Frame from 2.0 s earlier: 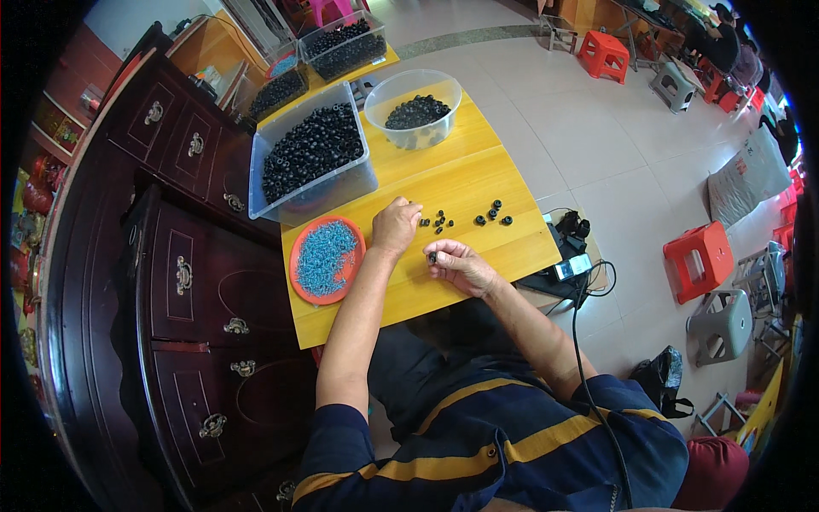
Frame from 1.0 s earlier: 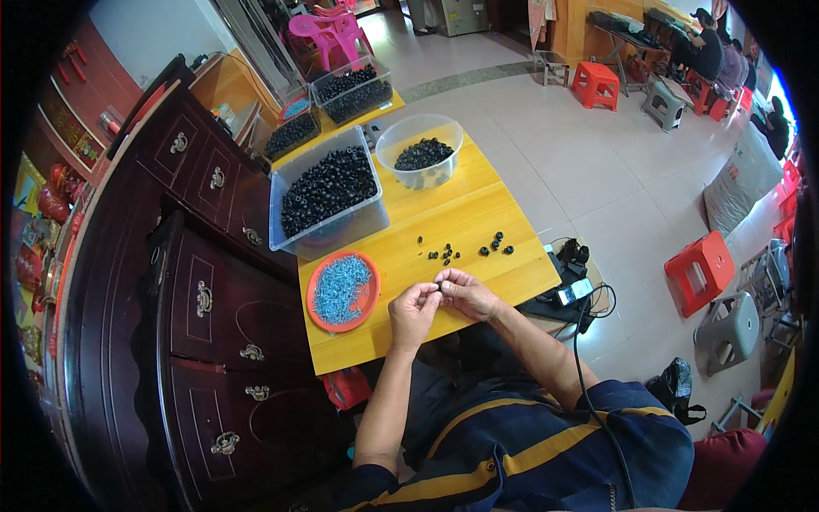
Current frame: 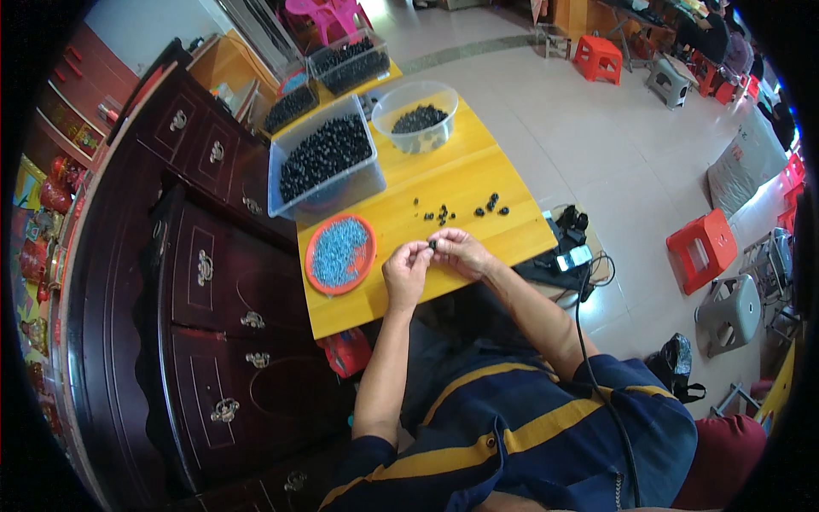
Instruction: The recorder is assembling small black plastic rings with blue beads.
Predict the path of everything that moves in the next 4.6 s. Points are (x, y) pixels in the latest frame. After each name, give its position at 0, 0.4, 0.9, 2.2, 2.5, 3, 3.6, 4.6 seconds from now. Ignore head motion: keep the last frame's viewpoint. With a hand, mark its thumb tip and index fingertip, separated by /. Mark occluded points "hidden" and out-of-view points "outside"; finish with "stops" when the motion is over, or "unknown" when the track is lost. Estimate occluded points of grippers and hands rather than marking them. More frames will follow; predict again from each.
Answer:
small black plastic ring: (433, 244) (433, 247) (432, 247) (434, 261) (435, 257) (436, 267) (433, 253) (428, 256)
left hand: (427, 251)/(425, 249) (428, 254)/(425, 250) (427, 252)/(424, 249) (436, 269)/(436, 259) (441, 267)/(437, 256) (440, 275)/(436, 266) (430, 259)/(428, 251) (432, 260)/(424, 255)
right hand: (439, 243)/(433, 238) (441, 244)/(436, 238) (440, 246)/(438, 240) (439, 258)/(445, 253) (441, 253)/(444, 252) (441, 261)/(443, 257) (439, 251)/(429, 245) (434, 253)/(426, 249)

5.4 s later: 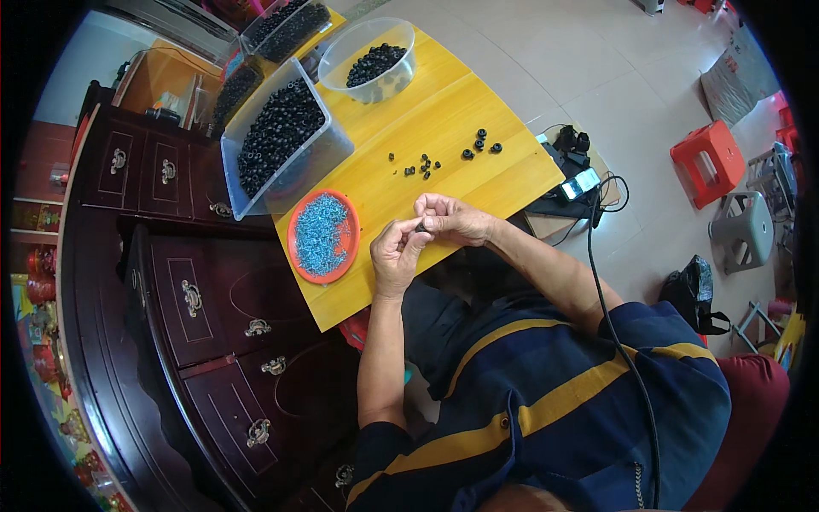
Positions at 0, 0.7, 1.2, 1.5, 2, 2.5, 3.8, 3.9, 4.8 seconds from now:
small black plastic ring: (421, 228) (414, 218) (409, 217) (410, 216) (408, 217) (414, 229) (416, 229) stops
left hand: (429, 232)/(423, 223) (416, 227)/(408, 220) (407, 226)/(402, 220) (408, 226)/(403, 220) (404, 227)/(400, 222) (420, 237)/(414, 222) (425, 235)/(418, 221) (423, 235)/(417, 220) (424, 237)/(420, 228)

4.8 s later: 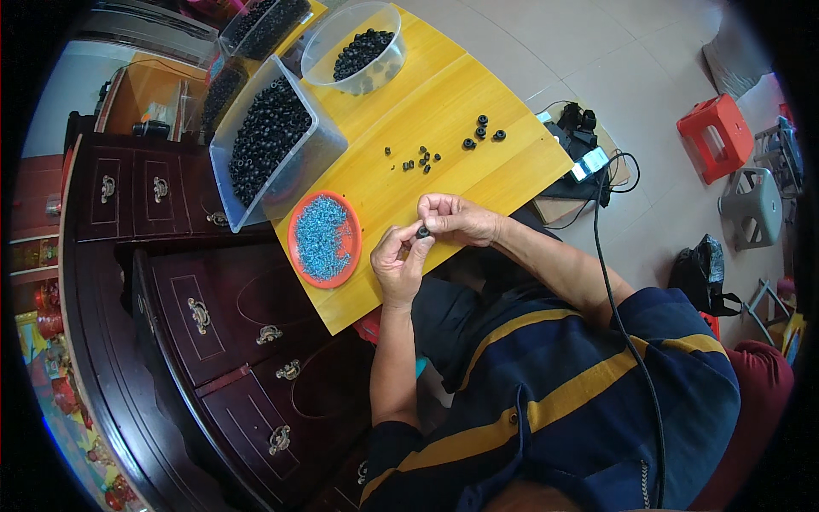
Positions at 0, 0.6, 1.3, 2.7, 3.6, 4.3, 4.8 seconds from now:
small black plastic ring: (424, 232) (422, 239) (529, 245) hidden hidden hidden hidden
small bunch of assembled black rings: (482, 133) (482, 133) (485, 132) (523, 220) hidden hidden hidden
left hand: (429, 236)/(423, 226) (427, 244)/(421, 230) (495, 170)/(475, 130) (459, 225)/(458, 214) (461, 235)/(458, 225) (471, 240)/(466, 225) (468, 240)/(464, 230)
right hand: (430, 223)/(428, 221) (426, 232)/(427, 228) (532, 232)/(521, 235) (518, 187)/(509, 201) (297, 86)/(292, 79) (246, 382)/(221, 371) (265, 142)/(257, 131)

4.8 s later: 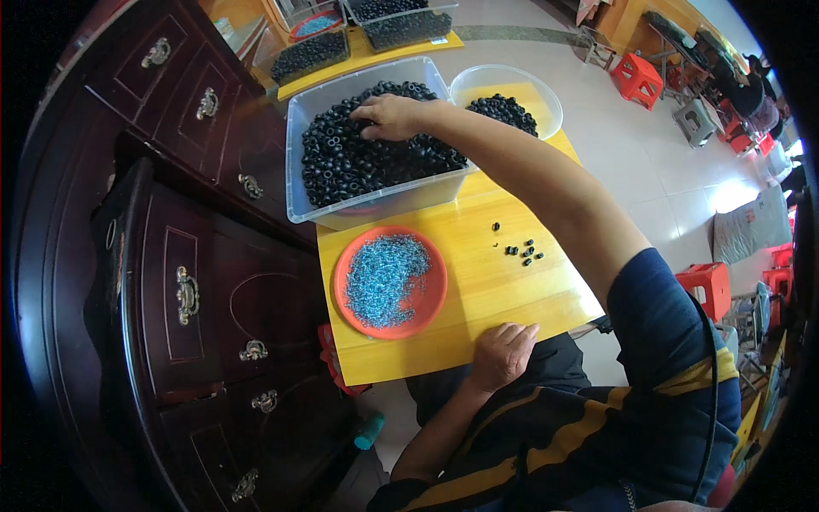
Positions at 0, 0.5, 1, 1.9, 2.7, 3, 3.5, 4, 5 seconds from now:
left hand: (534, 338)/(535, 328) (535, 340)/(536, 329) (531, 335)/(533, 325) (519, 313)/(503, 285) (533, 260)/(508, 211) (533, 260)/(513, 214) (518, 295)/(494, 248) (512, 293)/(491, 251) (512, 297)/(488, 259)
right hand: (360, 137)/(351, 119) (358, 158)/(353, 132) (368, 151)/(372, 141) (474, 118)/(464, 125) (530, 229)/(527, 223) (533, 243)/(529, 230) (534, 244)/(524, 227) (558, 237)/(546, 230) (518, 223)/(508, 209)

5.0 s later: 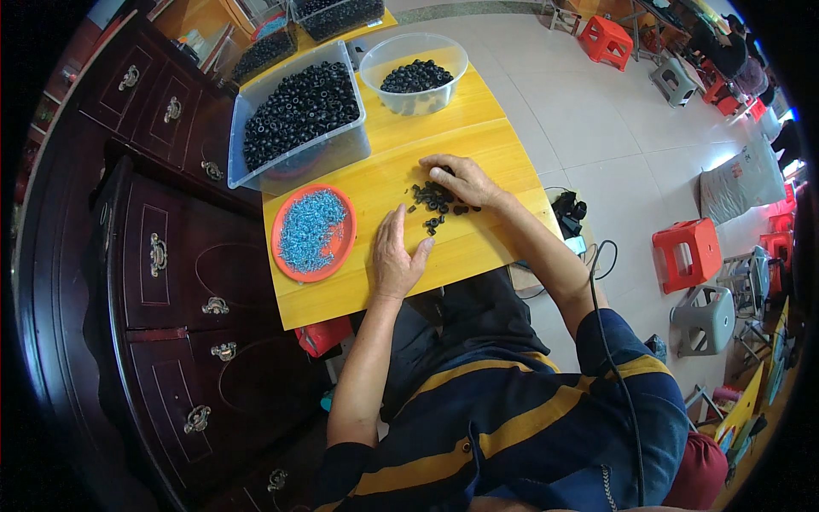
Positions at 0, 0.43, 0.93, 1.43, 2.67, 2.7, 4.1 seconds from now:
left hand: (431, 241)/(401, 205) (424, 238)/(398, 205) (336, 240)/(335, 232) (337, 232)/(339, 227) (326, 225)/(323, 223) (325, 224)/(322, 223) (391, 248)/(392, 245)
right hand: (432, 170)/(426, 160) (474, 162)/(468, 152) (482, 171)/(481, 173) stops

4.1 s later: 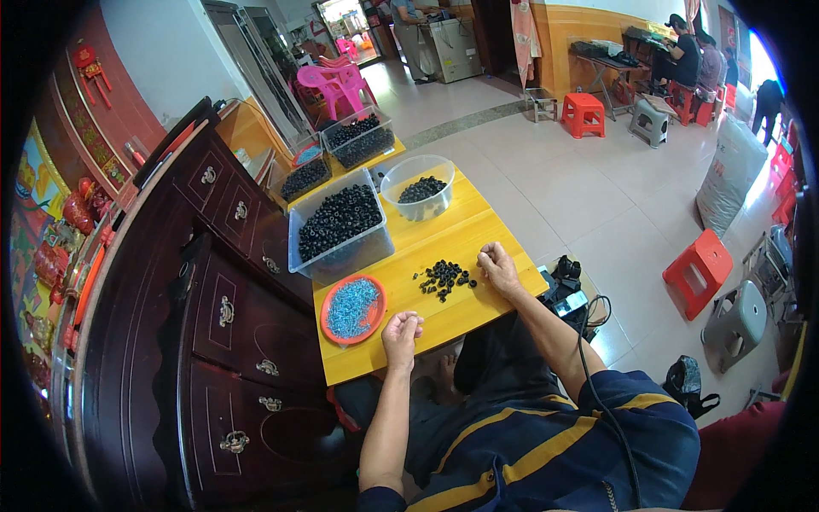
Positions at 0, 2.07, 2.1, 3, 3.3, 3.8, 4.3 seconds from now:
small black plastic ring: hidden (448, 299) (448, 301) (451, 326) (457, 309) (464, 296) (465, 292)
left hand: (413, 316)/(414, 314) (436, 307)/(435, 299) (436, 308)/(435, 299) (448, 325)/(445, 312) (445, 310)/(442, 302) (434, 300)/(433, 291) (453, 294)/(446, 291)
right hand: (481, 253)/(480, 253) (451, 303)/(448, 293) (450, 305)/(447, 294) (454, 328)/(446, 322) (463, 311)/(455, 305) (471, 296)/(464, 290) (472, 292)/(465, 287)

